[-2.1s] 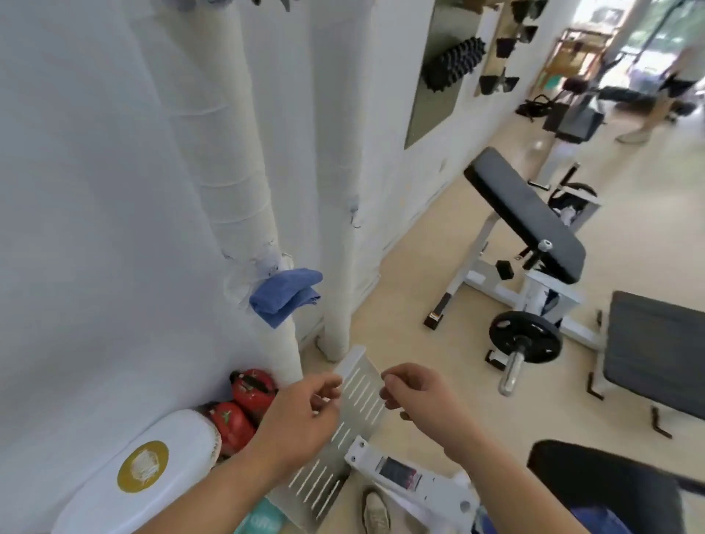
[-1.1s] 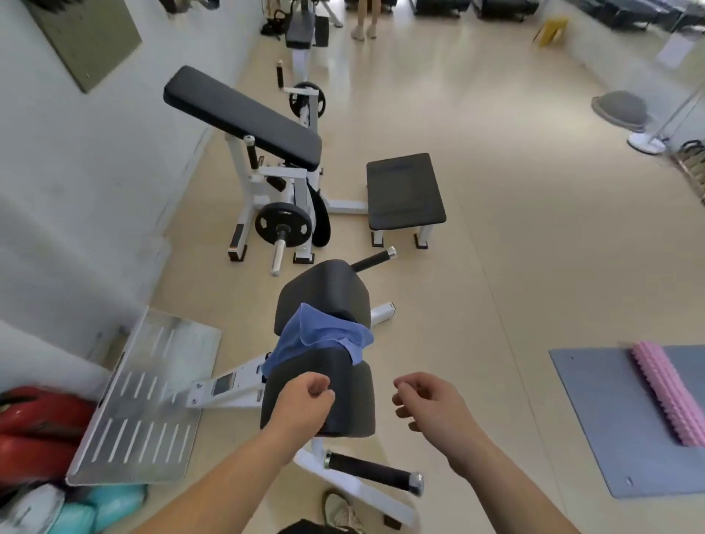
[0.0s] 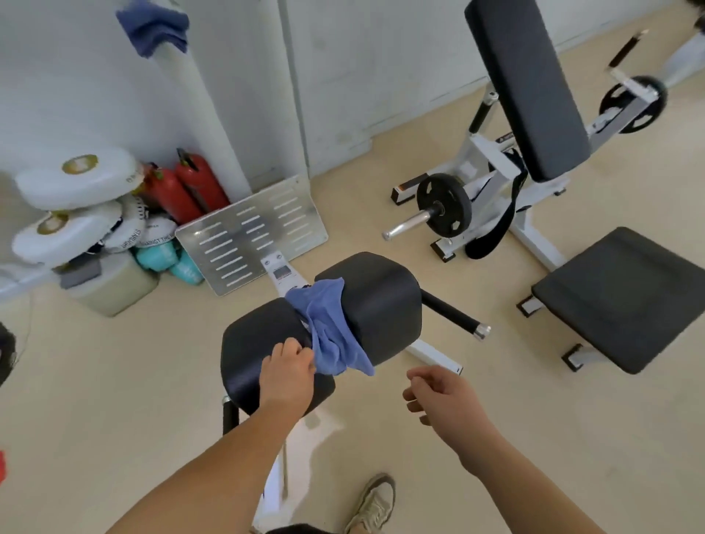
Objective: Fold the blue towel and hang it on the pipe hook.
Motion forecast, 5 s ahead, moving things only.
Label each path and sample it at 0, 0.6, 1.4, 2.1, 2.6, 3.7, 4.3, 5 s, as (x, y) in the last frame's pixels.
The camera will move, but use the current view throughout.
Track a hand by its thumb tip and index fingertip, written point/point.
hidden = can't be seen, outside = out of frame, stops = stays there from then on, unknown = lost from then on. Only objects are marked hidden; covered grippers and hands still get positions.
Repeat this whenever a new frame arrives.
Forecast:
blue towel: (328, 326) (323, 350) (220, 179) (272, 323) (311, 380) (289, 348) (297, 365) (279, 354)
left hand: (314, 358)/(308, 358) (298, 312)/(309, 295) outside (157, 380)/(176, 379) (232, 490)/(253, 489) (161, 328)/(173, 330) (209, 329)/(205, 340) (196, 308)/(189, 290)
right hand: (419, 381)/(407, 376) (296, 374)/(312, 350) (255, 111)/(249, 122) (352, 270)/(330, 278) (431, 358)/(430, 371) (293, 259)/(291, 263) (281, 269)/(286, 268) (235, 287)/(226, 280)

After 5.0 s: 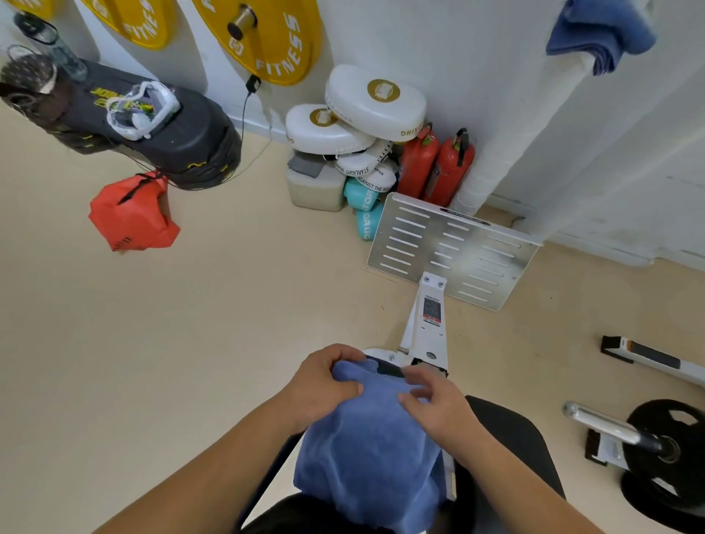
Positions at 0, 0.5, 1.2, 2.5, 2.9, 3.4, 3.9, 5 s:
blue towel: (370, 446) (395, 501) outside outside outside (486, 526) (360, 533) (370, 466)
left hand: (356, 388)/(365, 361) (384, 442)/(372, 430) outside (468, 518)/(463, 505) (437, 467)/(430, 475) (331, 453)/(334, 464) (248, 506)/(257, 522) (297, 400)/(301, 398)
right hand: (401, 397)/(400, 371) (416, 439)/(423, 441) outside outside outside outside outside (459, 443)/(462, 439)

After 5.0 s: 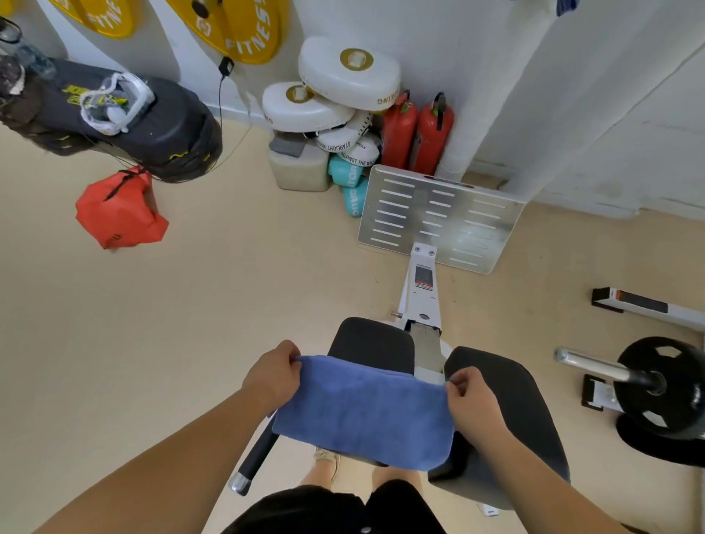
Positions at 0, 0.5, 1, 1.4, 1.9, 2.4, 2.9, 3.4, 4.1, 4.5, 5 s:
blue towel: (367, 411) (363, 413) (355, 420) (353, 417) (320, 409) (361, 421) (358, 414) (372, 407) (384, 426) (366, 532) outside
left hand: (292, 357)/(297, 357) (311, 366)/(317, 366) (292, 374)/(288, 372) (291, 359)/(284, 365) (261, 349)/(250, 357) (398, 399)/(390, 390) (342, 400)/(319, 383) (373, 405)/(363, 383) (384, 424)/(371, 400) outside/(365, 511) outside
right hand: (449, 382)/(453, 379) (407, 389)/(405, 375) (405, 415)/(407, 402) (414, 422)/(427, 404) (397, 403)/(410, 379) (415, 430)/(401, 408) (384, 411)/(398, 407) (392, 415)/(375, 401) (401, 433)/(394, 416) outside/(369, 491) outside

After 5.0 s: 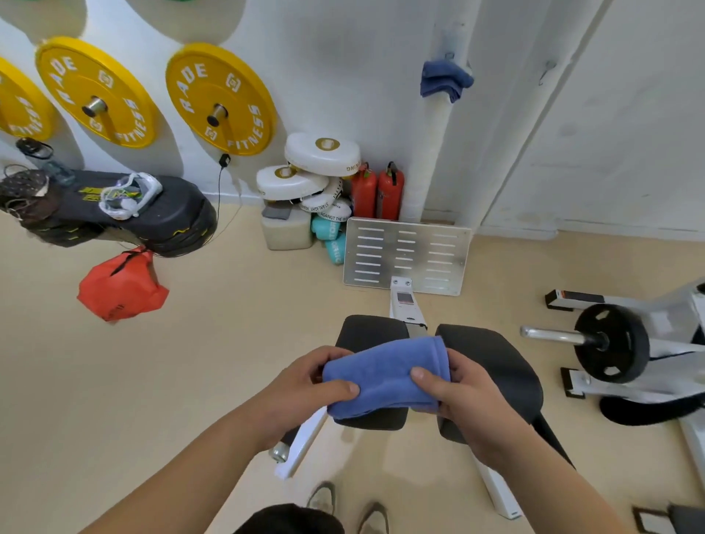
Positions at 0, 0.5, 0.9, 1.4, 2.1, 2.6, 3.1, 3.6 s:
blue towel: (387, 378) (231, 291) (167, 191) (281, 80) outside (546, 41) (544, 69) (544, 79)
left hand: (358, 389)/(359, 364) (199, 301)/(190, 276) (140, 197)/(139, 172) (258, 81)/(258, 52) outside (526, 35)/(526, 28) (526, 63)/(524, 56) (526, 86)/(537, 81)
right hand: (409, 373)/(410, 354) (261, 285)/(275, 267) (200, 199)/(204, 164) (311, 94)/(317, 64) outside (566, 45)/(575, 29) (561, 71)/(563, 63) (555, 80)/(554, 77)

